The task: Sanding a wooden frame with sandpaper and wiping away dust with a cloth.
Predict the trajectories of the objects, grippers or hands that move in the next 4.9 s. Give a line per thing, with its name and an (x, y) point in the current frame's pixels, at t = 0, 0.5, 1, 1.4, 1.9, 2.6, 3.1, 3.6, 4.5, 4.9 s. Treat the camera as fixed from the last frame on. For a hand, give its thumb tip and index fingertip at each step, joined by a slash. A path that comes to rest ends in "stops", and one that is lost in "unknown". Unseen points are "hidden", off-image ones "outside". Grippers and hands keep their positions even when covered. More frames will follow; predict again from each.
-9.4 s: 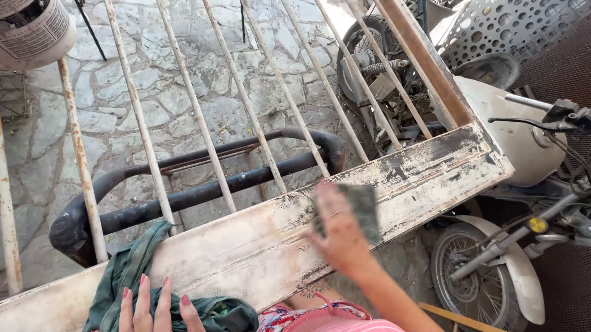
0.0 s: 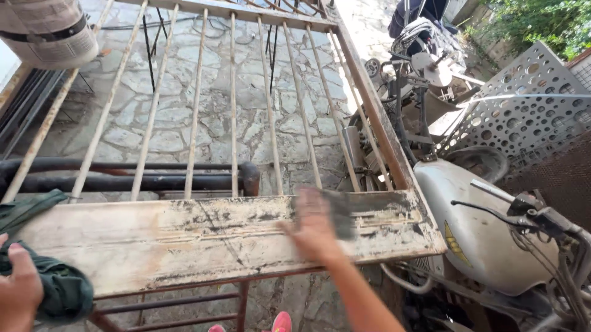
dark gray sandpaper sheet: (330, 215) (367, 222) (428, 247) (441, 245) stops
dark green cloth: hidden hidden hidden (200, 248) (277, 223) (123, 269) (240, 231) (177, 231) (341, 225) (323, 218)
right hand: (283, 221)/(302, 189) (316, 207)/(345, 188) (383, 213)/(409, 203) (392, 219)/(418, 210) (396, 226)/(420, 210) stops

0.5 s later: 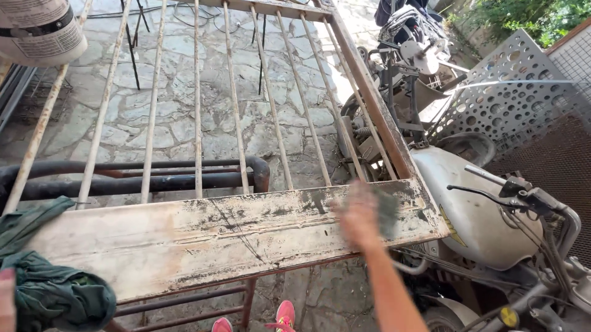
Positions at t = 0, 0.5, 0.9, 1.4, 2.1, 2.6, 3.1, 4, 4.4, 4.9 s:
dark gray sandpaper sheet: (377, 213) (433, 233) (442, 231) stops
dark green cloth: hidden hidden (216, 248) (290, 219) (153, 274) (254, 229) (189, 233) (348, 217) (331, 212) (339, 226)
right hand: (327, 201)/(353, 182) (389, 203)/(412, 193) (396, 209)/(418, 199) (401, 215)/(421, 199) (402, 213)/(422, 197) (402, 213)/(422, 198) (403, 212)/(422, 197) (404, 214)/(422, 197) stops

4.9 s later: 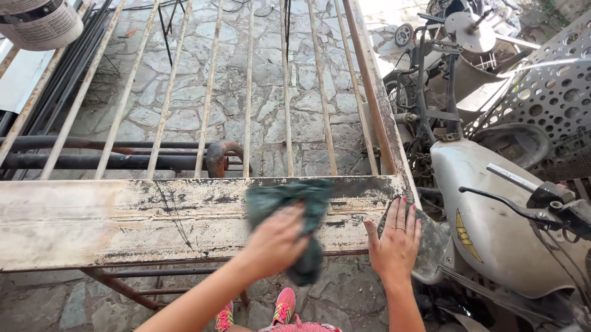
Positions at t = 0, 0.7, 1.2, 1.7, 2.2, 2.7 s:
dark gray sandpaper sheet: (416, 239) (416, 238) (417, 240) (416, 241) (241, 225) (360, 231)
dark green cloth: (291, 223) (335, 217) (122, 234) (32, 225) outside outside
left hand: (308, 237)/(308, 213) (359, 224)/(358, 198) (125, 217)/(116, 220) outside outside outside
right hand: (366, 222)/(397, 199) (366, 224)/(394, 200) (366, 223)/(398, 198) (368, 217)/(403, 199) (180, 250)/(218, 200) (309, 193)/(352, 183)

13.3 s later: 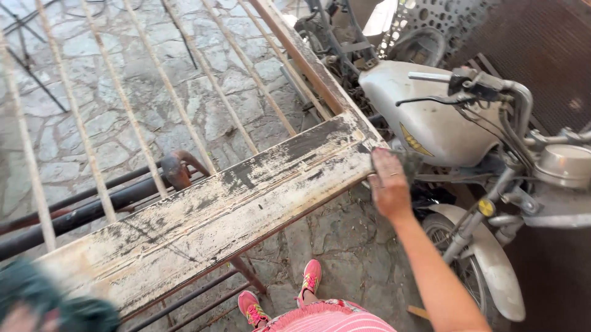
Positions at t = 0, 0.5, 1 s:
dark green cloth: (51, 302) (259, 186) (301, 178)
left hand: (91, 309)/(75, 289) (291, 177)/(275, 162) (316, 187)/(311, 176)

